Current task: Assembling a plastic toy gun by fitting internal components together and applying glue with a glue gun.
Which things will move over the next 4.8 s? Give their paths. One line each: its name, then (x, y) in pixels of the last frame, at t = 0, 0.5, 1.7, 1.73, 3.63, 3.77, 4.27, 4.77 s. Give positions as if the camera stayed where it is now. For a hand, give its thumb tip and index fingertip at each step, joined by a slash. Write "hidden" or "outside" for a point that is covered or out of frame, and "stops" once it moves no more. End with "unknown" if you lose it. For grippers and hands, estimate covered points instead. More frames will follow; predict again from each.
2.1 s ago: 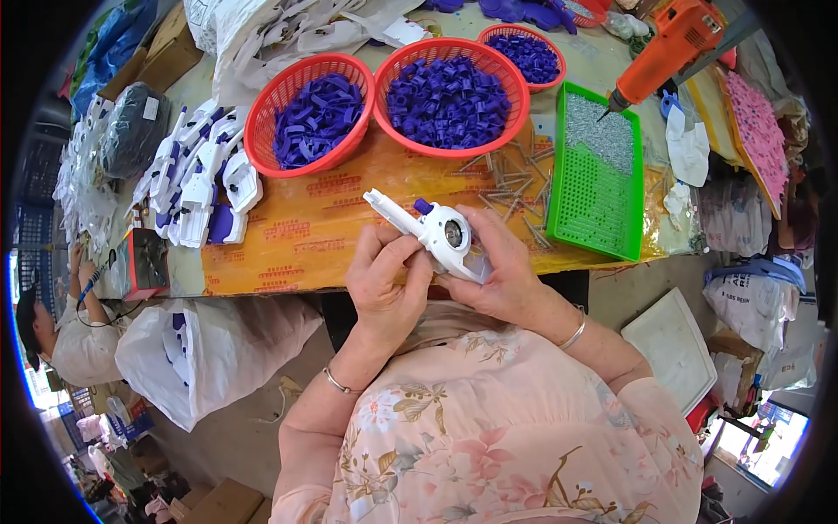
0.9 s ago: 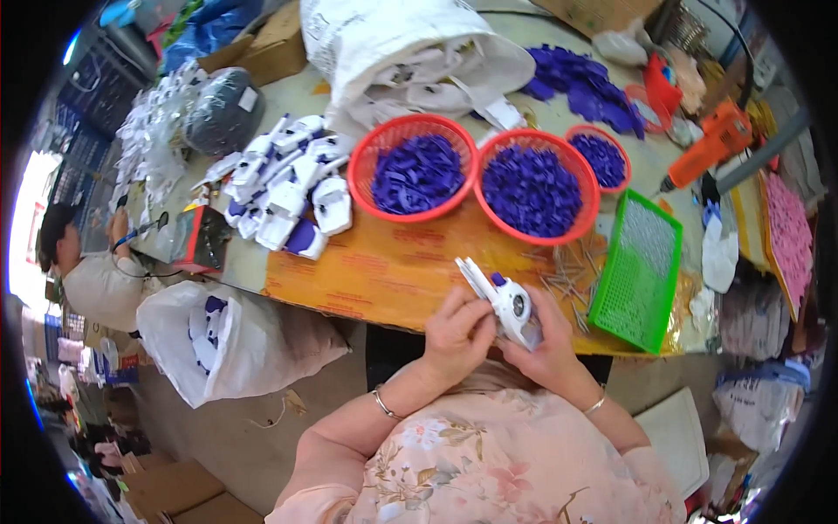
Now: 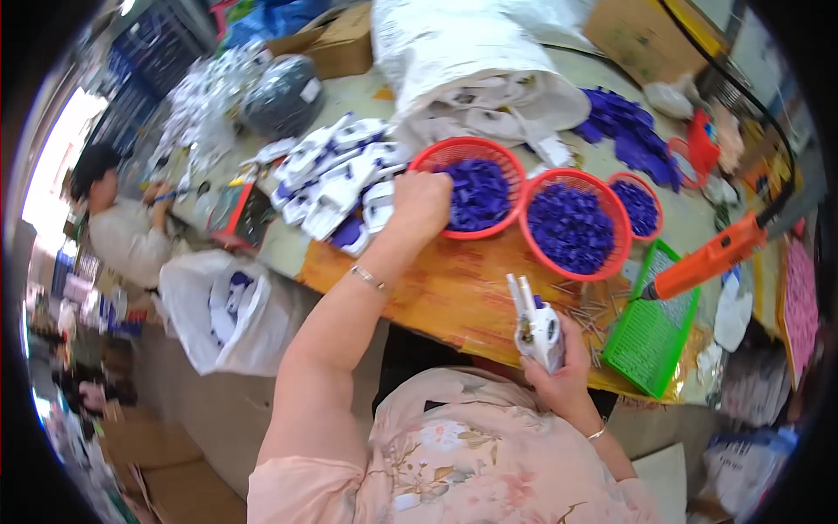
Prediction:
purple oblong side button: hidden hidden (493, 330) (494, 330) (506, 325) (507, 326) (507, 323) (511, 334)
left hand: (433, 203)/(432, 198) (452, 192)/(452, 187) (491, 322)/(496, 308) (492, 324)/(496, 309) (506, 334)/(505, 320) (507, 336)/(505, 320) (510, 333)/(501, 307) (514, 344)/(501, 311)

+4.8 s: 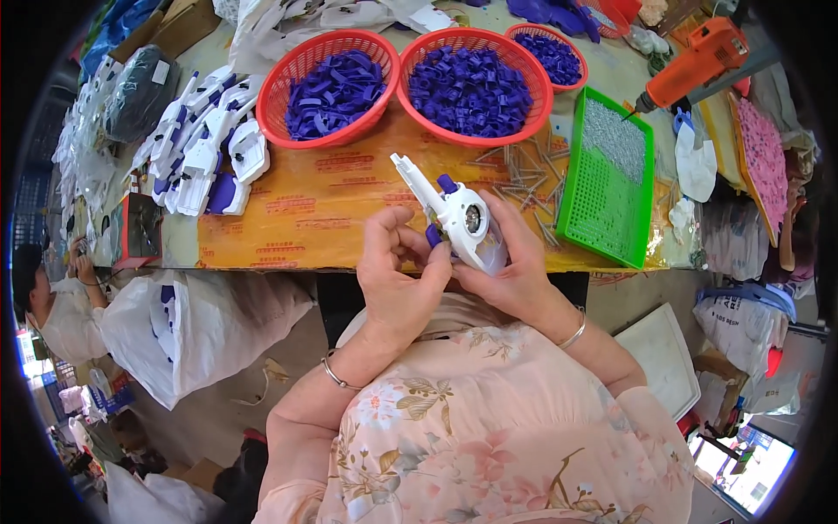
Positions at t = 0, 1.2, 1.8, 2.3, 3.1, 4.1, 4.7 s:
white plastic toy shell with antenna: (463, 224) (450, 236) (448, 240) (445, 237) (443, 236) (441, 227) (449, 223)
purple oblong side button: (433, 236) (425, 252) (421, 258) (416, 254) hidden (415, 242) (423, 243)
left hand: (442, 247)/(411, 213) (443, 270)/(438, 196) (445, 276)/(444, 200) (447, 270)/(442, 199) (453, 268)/(445, 202) (442, 253)/(434, 211) (455, 249)/(446, 212)
right hand: (454, 267)/(480, 193) (459, 275)/(474, 205) (461, 275)/(476, 205) (460, 273)/(471, 206) (457, 272)/(469, 207) (450, 266)/(471, 198) (453, 260)/(475, 192)

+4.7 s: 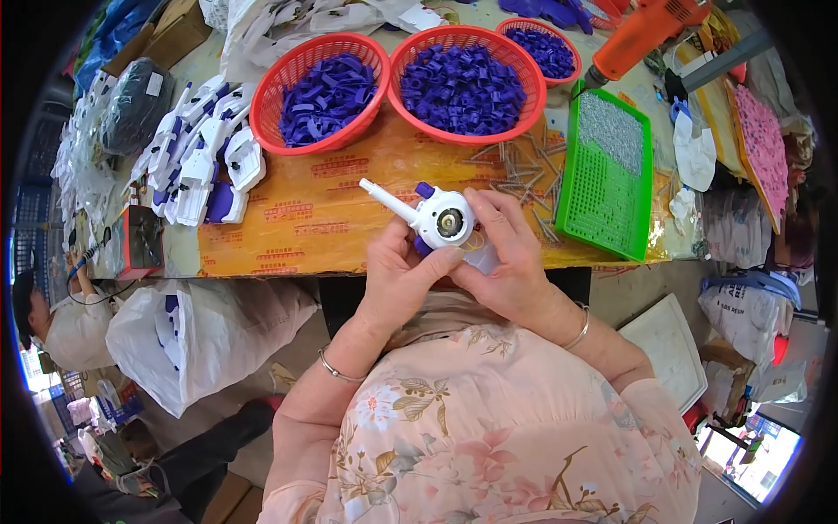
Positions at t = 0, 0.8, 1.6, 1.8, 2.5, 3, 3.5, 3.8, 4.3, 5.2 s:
left hand: (454, 250)/(443, 213) (445, 243)/(439, 212) (448, 241)/(429, 189) (453, 250)/(433, 192) (454, 257)/(435, 192) (456, 261)/(440, 195) (457, 257)/(440, 193) (451, 252)/(441, 200) (458, 255)/(442, 207) (452, 258)/(438, 192)
right hand: (452, 261)/(472, 192) (453, 262)/(474, 190) (460, 272)/(475, 203) (464, 271)/(477, 205) (472, 271)/(481, 210) (469, 277)/(481, 213) (471, 272)/(480, 212) (467, 271)/(479, 214) (472, 266)/(480, 210) (470, 263)/(486, 207)

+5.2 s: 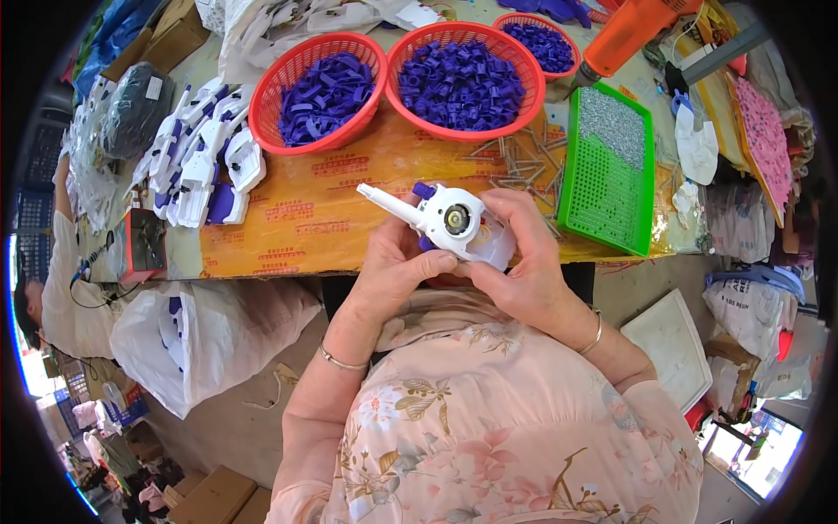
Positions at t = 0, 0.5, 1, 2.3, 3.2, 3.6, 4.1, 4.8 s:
left hand: (453, 255)/(438, 189) (453, 248)/(439, 186) (423, 231)/(428, 197) (437, 247)/(432, 195) (435, 239)/(428, 195) (437, 241)/(427, 191) (435, 250)/(421, 190) (438, 265)/(425, 193)

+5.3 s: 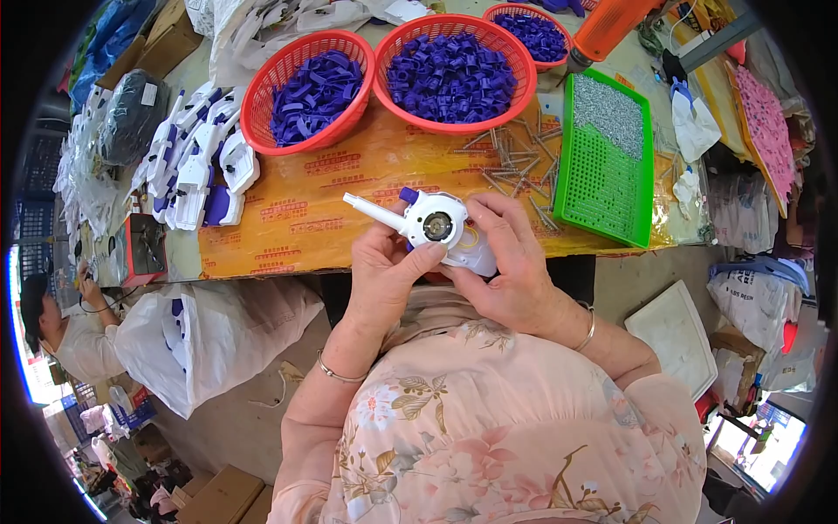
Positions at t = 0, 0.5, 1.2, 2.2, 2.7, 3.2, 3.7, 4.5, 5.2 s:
white plastic toy shell with antenna: (437, 227) (438, 224) (419, 228) (412, 234) (414, 224) (448, 239) (469, 237) (452, 239) (444, 235)
purple oblong side button: (409, 245) hidden hidden hidden (402, 262) (415, 257) (454, 230) (424, 231) (408, 220)
left hand: (441, 250)/(428, 201) (440, 245)/(431, 208) (406, 248)/(405, 208) (385, 232)/(393, 216) (401, 220)/(400, 210) (444, 265)/(410, 193) (462, 277)/(424, 190) (414, 268)/(403, 229) (428, 165)/(429, 166)
right hand: (461, 266)/(473, 204) (457, 264)/(471, 204) (477, 257)/(474, 218) (467, 250)/(451, 242) (463, 232)/(448, 236) (470, 265)/(478, 186) (485, 236)/(483, 206) (466, 254)/(464, 217) (522, 185)/(521, 154)

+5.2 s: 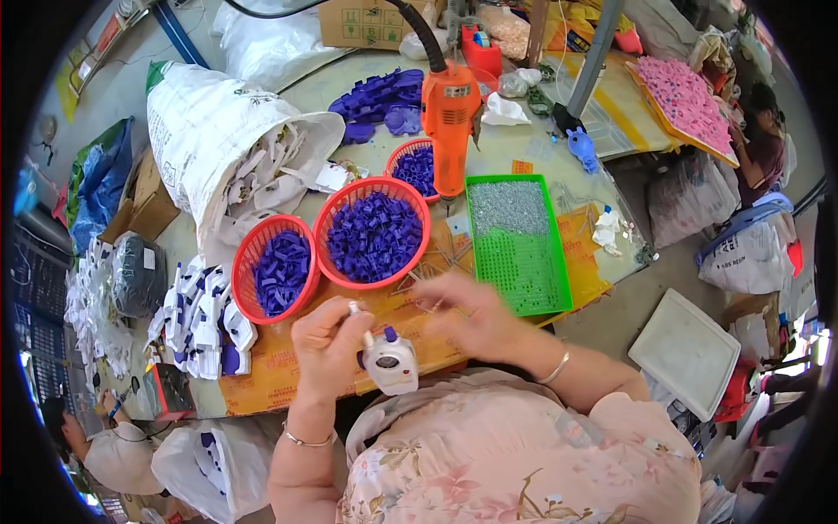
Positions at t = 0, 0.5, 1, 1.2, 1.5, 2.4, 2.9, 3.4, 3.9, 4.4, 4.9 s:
white plastic toy shell with antenna: (389, 363) (390, 374) (394, 379) (400, 381) (406, 386) (418, 402) (420, 407) (419, 407) (389, 392) (368, 364) (363, 355)
purple oblong side button: (361, 359) (365, 366) (369, 372) (374, 375) (380, 379) (392, 400) hidden hidden hidden (342, 373) (341, 367)
small purple antenna cap: hidden hidden hidden (470, 143) (526, 176) (402, 321) (404, 337) (404, 333) (351, 315) (308, 311) (308, 319)
left hand: (364, 318)/(366, 319) (369, 313)/(375, 318) (378, 318)/(383, 326) (386, 318)/(391, 326) (394, 324)/(399, 327) (413, 343)/(414, 342) (415, 348)/(415, 350) (411, 361)/(418, 354) (359, 340)/(364, 340) (318, 347)/(336, 328) (330, 347)/(358, 324)
right hand: (436, 311)/(431, 287) (443, 157)/(436, 154) (441, 162)/(443, 160) (474, 150)/(477, 142) (528, 182)/(516, 173) (407, 322)/(394, 317) (410, 337)/(399, 333) (408, 330)/(399, 332) (407, 328)/(391, 304) (401, 387)/(394, 386) (409, 349)/(403, 358)

